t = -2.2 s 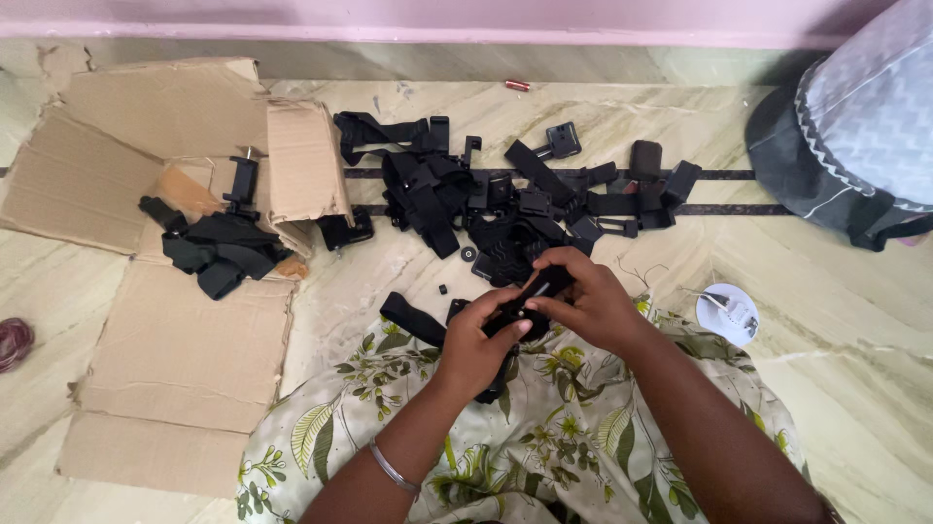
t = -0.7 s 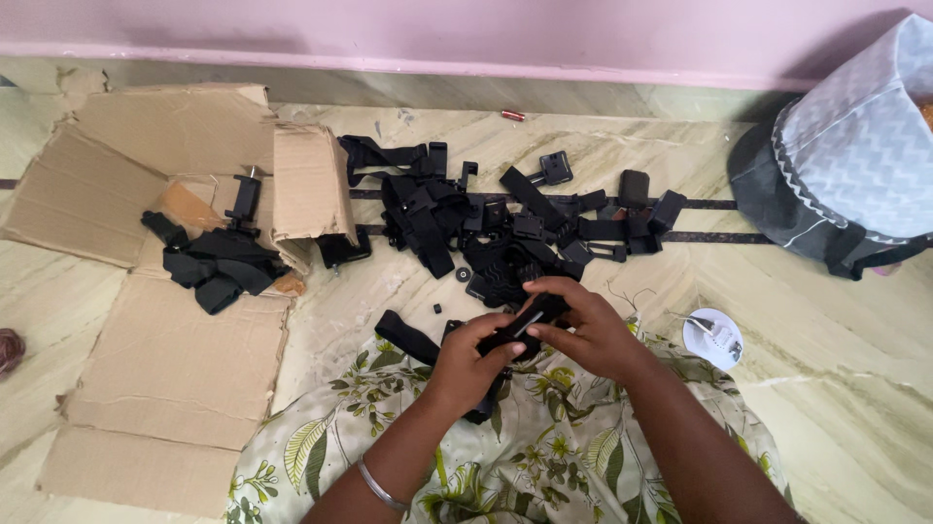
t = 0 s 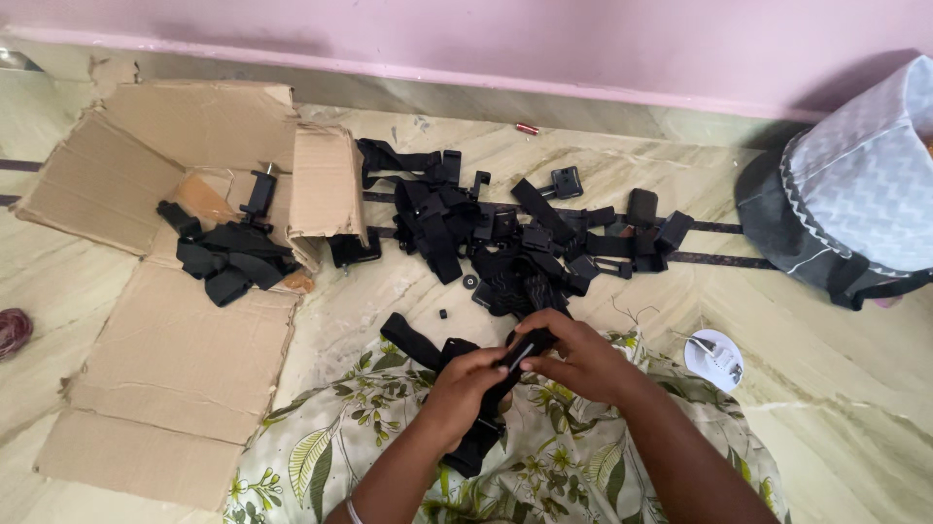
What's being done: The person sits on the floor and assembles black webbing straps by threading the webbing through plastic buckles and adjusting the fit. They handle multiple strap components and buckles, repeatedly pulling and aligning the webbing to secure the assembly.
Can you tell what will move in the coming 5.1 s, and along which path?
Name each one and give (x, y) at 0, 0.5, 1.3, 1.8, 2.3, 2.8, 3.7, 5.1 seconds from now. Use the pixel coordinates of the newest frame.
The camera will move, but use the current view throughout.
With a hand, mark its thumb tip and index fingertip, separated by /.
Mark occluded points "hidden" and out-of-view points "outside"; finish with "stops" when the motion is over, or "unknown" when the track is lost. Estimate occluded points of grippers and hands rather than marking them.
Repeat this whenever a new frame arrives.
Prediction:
left hand: (504, 368)/(518, 362) (507, 364)/(527, 376) (496, 363)/(510, 376) (500, 364)/(513, 386) (502, 364)/(514, 385) (499, 369)/(508, 382) (497, 369)/(506, 370) (498, 374)/(506, 364)
right hand: (525, 367)/(520, 333) (530, 378)/(525, 337) (548, 338)/(532, 322) (545, 333)/(537, 323) (541, 343)/(547, 325) (542, 340)/(545, 332) (538, 337)/(552, 336) (551, 354)/(544, 318)

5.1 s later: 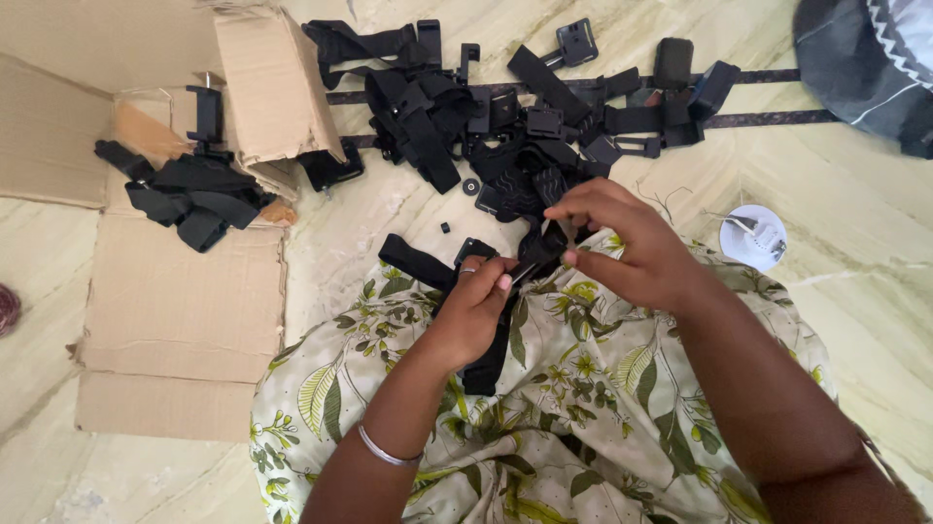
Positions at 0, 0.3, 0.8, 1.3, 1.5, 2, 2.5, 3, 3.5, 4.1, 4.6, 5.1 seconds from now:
left hand: (507, 280)/(515, 267) (505, 278)/(514, 267) (505, 278)/(514, 267) (506, 279)/(515, 266) (507, 279)/(515, 266) (508, 281)/(515, 268) (509, 281)/(517, 270) (505, 282)/(514, 267) (501, 274)/(514, 265) (492, 267)/(511, 248) (488, 265)/(510, 263) (490, 265)/(511, 260)
right hand: (564, 257)/(553, 215) (557, 252)/(568, 230) (564, 251)/(559, 215) (561, 243)/(564, 203) (556, 249)/(555, 217) (563, 244)/(562, 214) (566, 245)/(547, 224) (567, 254)/(551, 214) (554, 250)/(563, 238) (545, 252)/(579, 272) (567, 271)/(555, 235) (564, 268)/(563, 245)

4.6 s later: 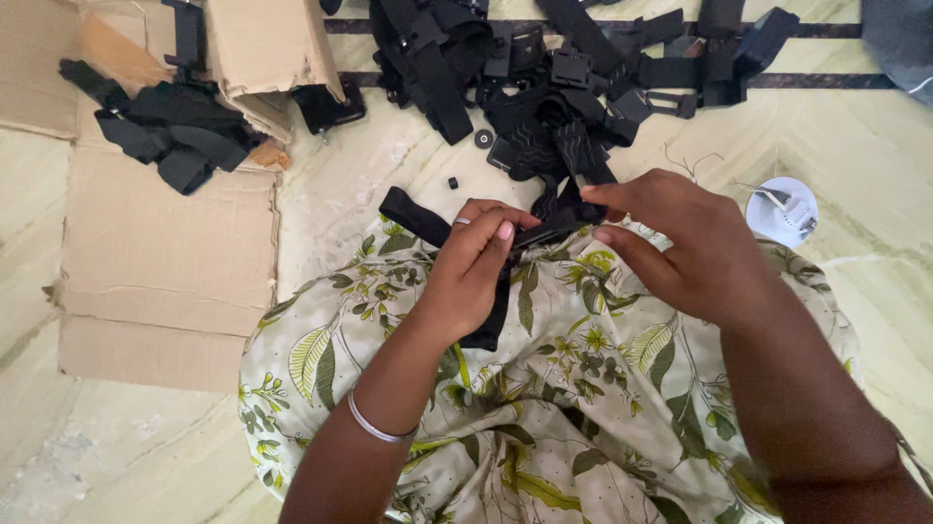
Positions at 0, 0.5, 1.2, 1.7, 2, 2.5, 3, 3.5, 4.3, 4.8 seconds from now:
black plastic phone clamp: (551, 227) (553, 230) (553, 228) (543, 208) (528, 194) (512, 181) (529, 157) (557, 185) (553, 224) (561, 250)
black webbing harness with mount: (488, 284) (487, 287) (487, 287) (487, 285) (493, 274) (488, 253) (508, 259) (517, 284) (514, 297) (511, 310)
left hand: (507, 225)/(532, 225) (509, 226)/(533, 222) (512, 225)/(537, 216) (518, 225)/(534, 213) (493, 206)/(513, 185) (447, 188)/(482, 180) (512, 234)/(501, 174) (539, 244)/(524, 209) (528, 267)/(560, 229) (528, 261)/(567, 260)
right hand: (599, 237)/(590, 196) (594, 234)/(597, 208) (598, 224)/(600, 199) (606, 225)/(587, 180) (568, 196)/(553, 169) (519, 219)/(505, 199) (546, 178)/(543, 159) (590, 177)/(595, 114) (573, 210)/(568, 159) (575, 243)/(573, 222)

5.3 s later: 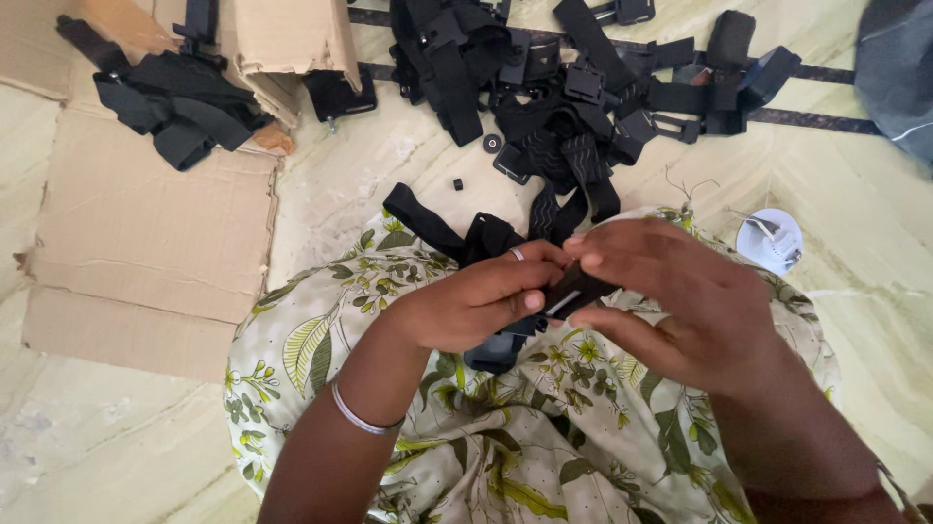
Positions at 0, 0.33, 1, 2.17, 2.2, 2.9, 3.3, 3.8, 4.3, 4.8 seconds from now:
black plastic phone clamp: (574, 291) (578, 283) (556, 276) (556, 262) stops
black webbing harness with mount: (499, 309) (488, 301) (478, 305) (483, 308) stops
left hand: (546, 301)/(574, 295) (548, 291)/(573, 284) (536, 273)/(547, 289) (530, 266)/(553, 271) (529, 266)/(553, 270) (531, 273)/(553, 271) (521, 294)/(555, 269) (530, 293)/(550, 287) (529, 268)/(540, 272) (530, 275)/(539, 275)
right hand: (578, 315)/(590, 257) (597, 279)/(603, 255) (588, 282)/(592, 246) (597, 268)/(590, 247) (598, 269)/(590, 248) (581, 255)/(590, 230) (584, 252)/(575, 230) (586, 264)/(571, 239) (582, 264)/(572, 229) (586, 268)/(582, 241)

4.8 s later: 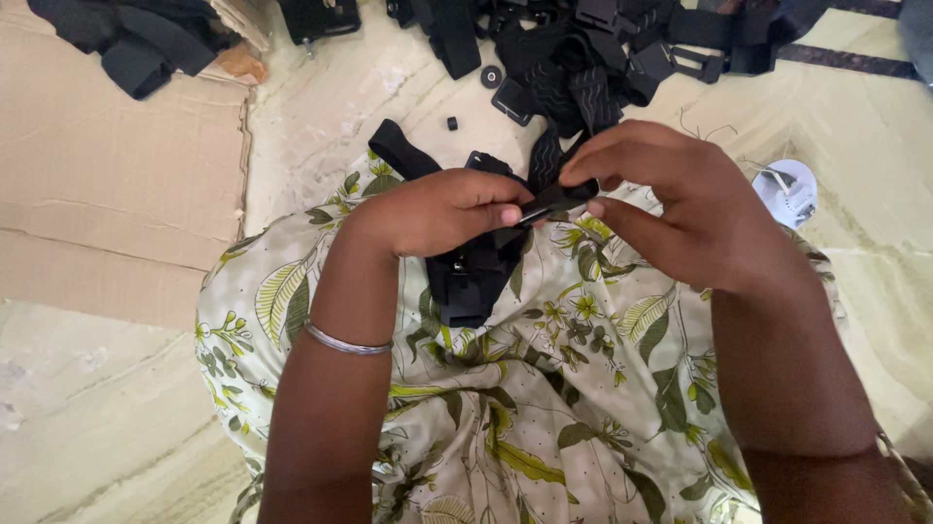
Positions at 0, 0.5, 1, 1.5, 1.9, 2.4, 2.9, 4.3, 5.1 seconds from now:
right hand: (583, 204)/(579, 173) (587, 213)/(586, 171) (576, 192)/(581, 159) (581, 203)/(586, 181) (583, 206)/(584, 182) (572, 192)/(584, 166) (592, 202)/(578, 185) (569, 174)/(583, 159) (584, 191)/(570, 163)

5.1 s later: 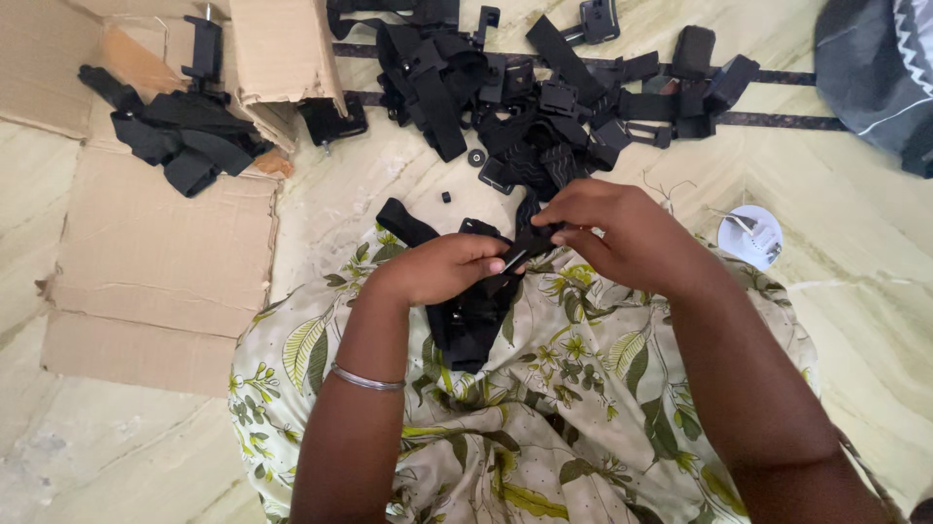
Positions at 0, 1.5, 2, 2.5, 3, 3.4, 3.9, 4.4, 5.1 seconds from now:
left hand: (506, 267)/(521, 269) (505, 271)/(510, 272) (522, 250)/(517, 253) (522, 268)/(499, 257) (512, 268)/(503, 252) (513, 257)/(508, 238) (516, 259)/(511, 241) (513, 262)/(507, 245) (521, 268)/(498, 259)
right hand: (554, 244)/(541, 221) (543, 215)/(559, 222) (554, 237)/(538, 217) (527, 228)/(553, 230) (534, 228)/(558, 230) (532, 228)/(555, 228) (533, 228)/(555, 230) stops

